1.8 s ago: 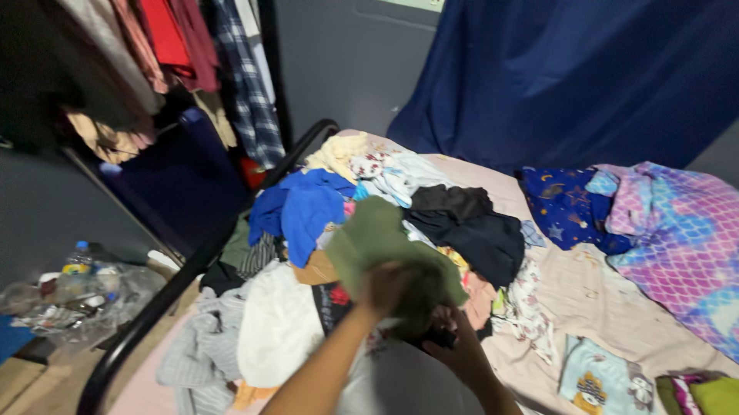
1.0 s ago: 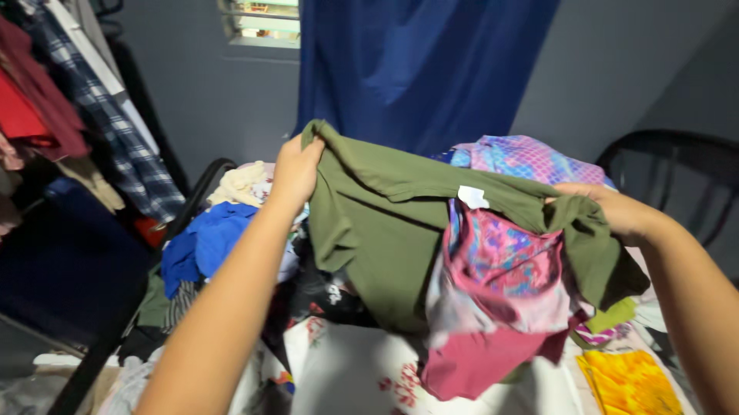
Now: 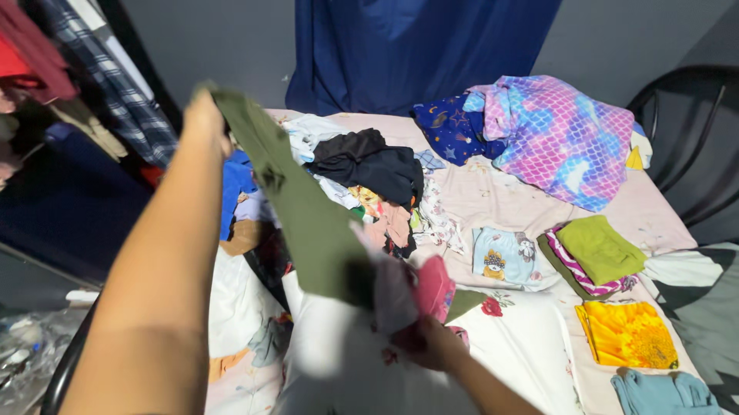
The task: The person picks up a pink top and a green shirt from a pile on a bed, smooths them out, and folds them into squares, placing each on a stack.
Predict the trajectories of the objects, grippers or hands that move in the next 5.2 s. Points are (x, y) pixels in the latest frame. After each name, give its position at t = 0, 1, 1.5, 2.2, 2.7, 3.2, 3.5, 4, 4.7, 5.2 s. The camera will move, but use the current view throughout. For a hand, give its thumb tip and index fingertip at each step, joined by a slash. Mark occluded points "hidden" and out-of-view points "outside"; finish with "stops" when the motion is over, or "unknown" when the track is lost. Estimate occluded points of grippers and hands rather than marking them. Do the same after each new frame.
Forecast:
olive green shirt: (306, 219) (385, 238) stops
pink patterned top: (413, 297) (512, 207) (536, 231) (439, 345) (437, 330) (454, 356) (475, 355) (486, 350) (488, 348) (507, 340)
left hand: (208, 79)/(228, 84) (450, 216)/(442, 195) (395, 172)/(396, 166) (461, 407)/(461, 406) (409, 358)/(419, 347) (530, 383)/(530, 360) (432, 377)/(413, 335) (430, 347)/(424, 322) (429, 349)/(425, 308) (457, 343)/(473, 333)
right hand: (410, 347)/(409, 342) (650, 165)/(643, 151) outside/(735, 185) outside/(474, 410) outside/(489, 410) (500, 370)/(503, 323) (545, 306)/(525, 301) (558, 300)/(530, 292) (565, 306)/(528, 299) (602, 287)/(564, 281)

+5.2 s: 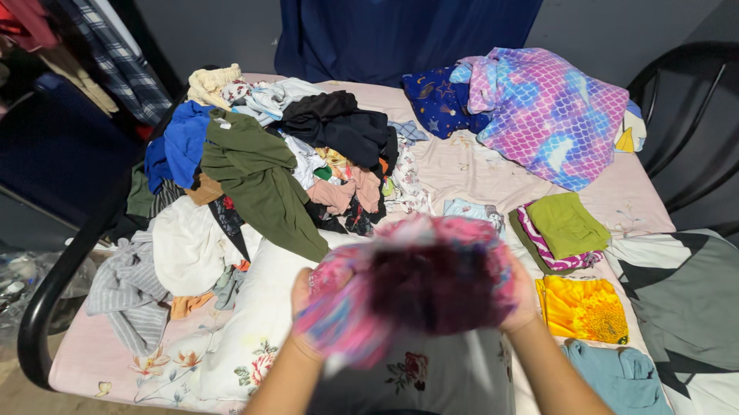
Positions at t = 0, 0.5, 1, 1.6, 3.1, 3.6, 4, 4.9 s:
pink patterned top: (404, 286) (410, 309) (431, 293) (448, 225) (415, 216) (275, 235) (290, 228) (351, 169)
left hand: (355, 284)/(377, 278) (317, 308)/(322, 289) (329, 291)/(333, 270) (332, 163)/(344, 165) outside (305, 91)/(313, 106) (346, 125)/(347, 134) (181, 81)/(179, 66)
right hand: (500, 243)/(467, 236) (495, 358)/(487, 349) (538, 307)/(532, 297) (596, 250)/(570, 230) (637, 301)/(582, 260) (601, 217)/(583, 193) (359, 284)/(340, 269) (614, 158)/(624, 150)

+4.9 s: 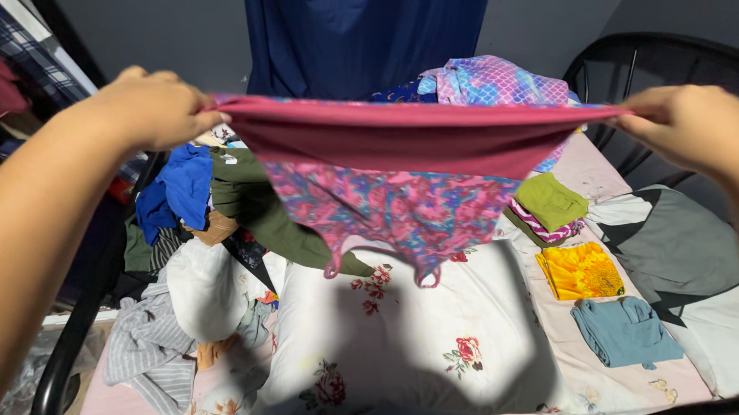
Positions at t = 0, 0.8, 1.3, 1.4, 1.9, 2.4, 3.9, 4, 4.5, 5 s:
pink patterned top: (393, 173) (428, 280) (423, 301) (427, 297) (434, 275) (378, 178) (433, 255) (429, 253) (427, 247) (407, 235)
left hand: (219, 120)/(208, 108) (471, 382)/(477, 378) (357, 286)/(348, 281) (365, 291)/(360, 290) (353, 248)/(352, 249) (266, 136)/(227, 109) (289, 257)/(283, 256) (282, 244)/(279, 245) (283, 243)/(279, 236) (259, 184)/(273, 192)
right hand: (612, 122)/(615, 115) (532, 250)/(542, 238) (450, 384)/(457, 390) (450, 385)/(463, 391) (495, 344)/(489, 349) (529, 161)/(532, 165) (612, 182)/(609, 183) (611, 183)/(609, 182) (611, 181)/(612, 182) (594, 175)/(597, 181)

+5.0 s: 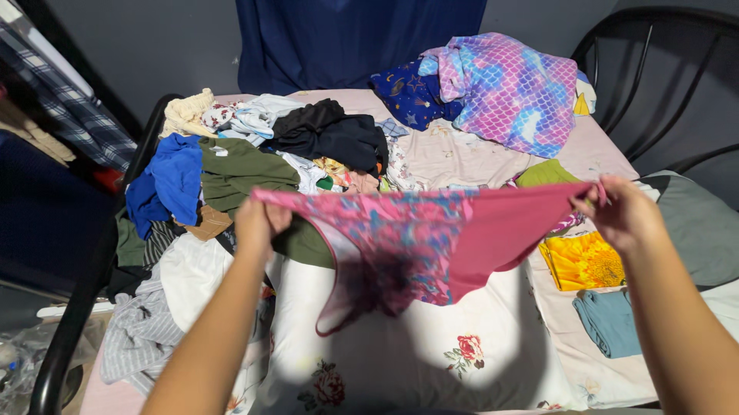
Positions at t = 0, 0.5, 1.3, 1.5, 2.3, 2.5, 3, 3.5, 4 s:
pink patterned top: (410, 242) (419, 182) (402, 288) (402, 283) (415, 246) (408, 186) (424, 171) (452, 175) (411, 320)
left hand: (255, 189)/(270, 196) (167, 171)/(181, 166) (370, 323)/(357, 319) (369, 309)/(361, 310) (332, 235)/(324, 235) (299, 133)/(286, 125) (305, 105)/(301, 85) (286, 182)/(292, 174) (305, 395)/(316, 386)
right hand: (608, 179)/(611, 185) (681, 195)/(688, 208) (499, 328)/(501, 329) (510, 315)/(511, 319) (521, 250)/(516, 241) (535, 172)/(527, 169) (598, 66)/(589, 59) (623, 192)/(611, 189) outside/(519, 410)

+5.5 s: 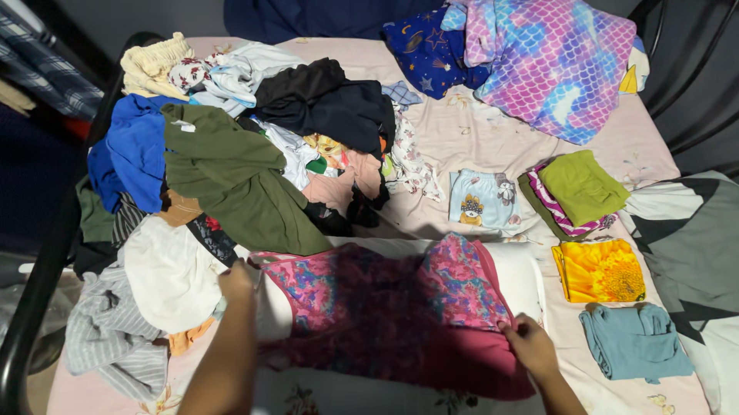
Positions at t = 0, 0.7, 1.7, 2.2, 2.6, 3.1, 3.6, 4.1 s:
pink patterned top: (387, 314) (387, 320) (399, 332) (404, 333) (407, 334) (404, 335) (404, 338) (397, 349)
left hand: (245, 253)/(246, 256) (304, 390)/(304, 373) (335, 259)/(335, 254) (345, 241)/(339, 241) (342, 237)/(334, 241) (351, 244)/(341, 240) (351, 248)/(345, 247) (359, 300)/(359, 298)
right hand: (502, 323)/(512, 323) (497, 384)/(497, 384) (492, 268)/(491, 265) (498, 263)/(500, 259) (504, 268)/(508, 264) (507, 275)/(507, 274) (495, 385)/(504, 375) outside/(517, 391)

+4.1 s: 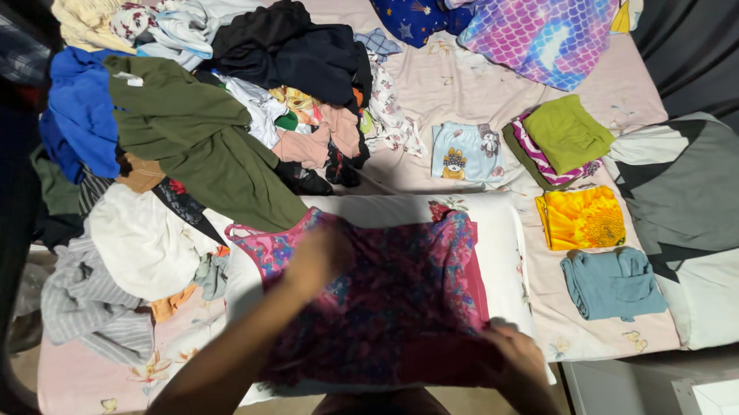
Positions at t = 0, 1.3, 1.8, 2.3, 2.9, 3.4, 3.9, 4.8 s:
pink patterned top: (375, 302) (360, 301) (363, 296) (361, 296) (361, 294) (367, 288) (373, 278) (401, 267)
left hand: (335, 256)/(335, 255) (310, 388)/(309, 389) (322, 374)/(315, 368) (325, 363)/(322, 358) (312, 354)/(309, 352) (296, 317)/(288, 311) (316, 272)/(311, 272) (297, 227)/(298, 224)
right hand: (483, 360)/(490, 333) (457, 382)/(463, 371) (486, 345)/(472, 332) (485, 314)/(469, 306) (491, 310)/(477, 305) (473, 313)/(472, 286) (487, 271)/(481, 239) (514, 222)/(500, 212)

